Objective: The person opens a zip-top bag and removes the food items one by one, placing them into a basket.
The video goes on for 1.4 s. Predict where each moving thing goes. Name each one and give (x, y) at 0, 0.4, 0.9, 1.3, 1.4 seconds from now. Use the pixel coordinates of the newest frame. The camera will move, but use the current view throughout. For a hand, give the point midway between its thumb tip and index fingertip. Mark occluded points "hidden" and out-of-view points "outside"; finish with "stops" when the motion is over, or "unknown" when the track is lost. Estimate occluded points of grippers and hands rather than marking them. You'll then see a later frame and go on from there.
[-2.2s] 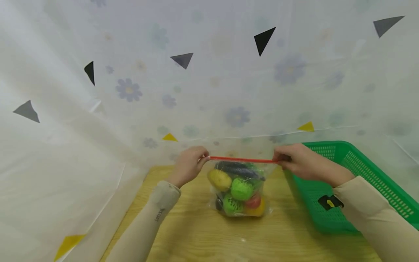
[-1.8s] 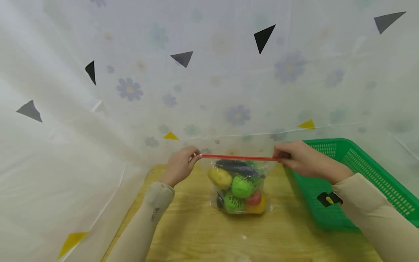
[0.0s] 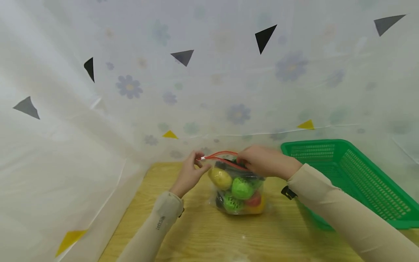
dark purple eggplant: (232, 166) (235, 168) (235, 169) (238, 163) (242, 160)
left hand: (211, 161) (217, 169) (222, 171) stops
right hand: (242, 166) (243, 175) (239, 172) (242, 164) (245, 162)

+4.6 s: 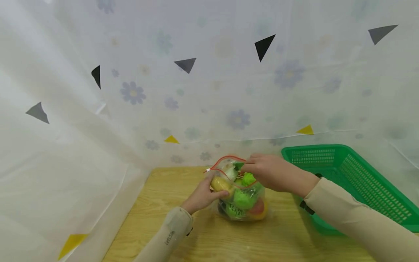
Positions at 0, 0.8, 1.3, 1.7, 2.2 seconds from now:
wrinkled green cabbage: (248, 179) (246, 182) (246, 182) (244, 178) (242, 173)

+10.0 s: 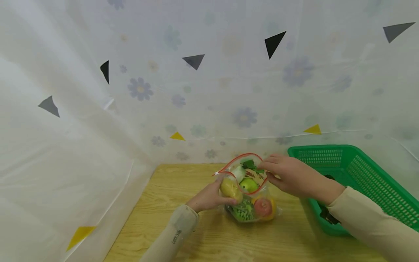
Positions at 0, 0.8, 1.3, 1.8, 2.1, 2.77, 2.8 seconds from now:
yellow potato: (231, 191) (231, 192) (230, 190) (233, 187) (238, 184) (248, 172) (250, 171)
right hand: (263, 174) (235, 188) (230, 188) (235, 187) (237, 185) (250, 172) (251, 171)

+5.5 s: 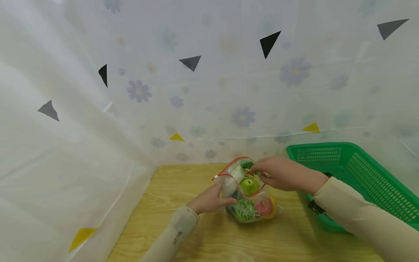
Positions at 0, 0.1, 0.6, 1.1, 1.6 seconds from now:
right hand: (256, 177) (250, 179) (247, 183) stops

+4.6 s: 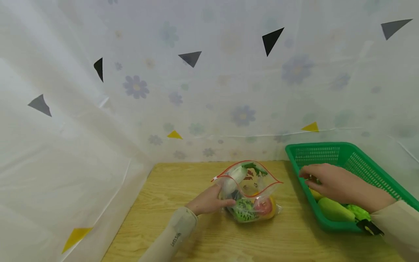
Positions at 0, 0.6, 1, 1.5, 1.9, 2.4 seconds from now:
white radish with green leaves: (234, 180) (234, 180) (232, 183) (234, 185) (236, 185) (246, 179)
right hand: (303, 183) (249, 185) (242, 183) (245, 183) (247, 182) (255, 179)

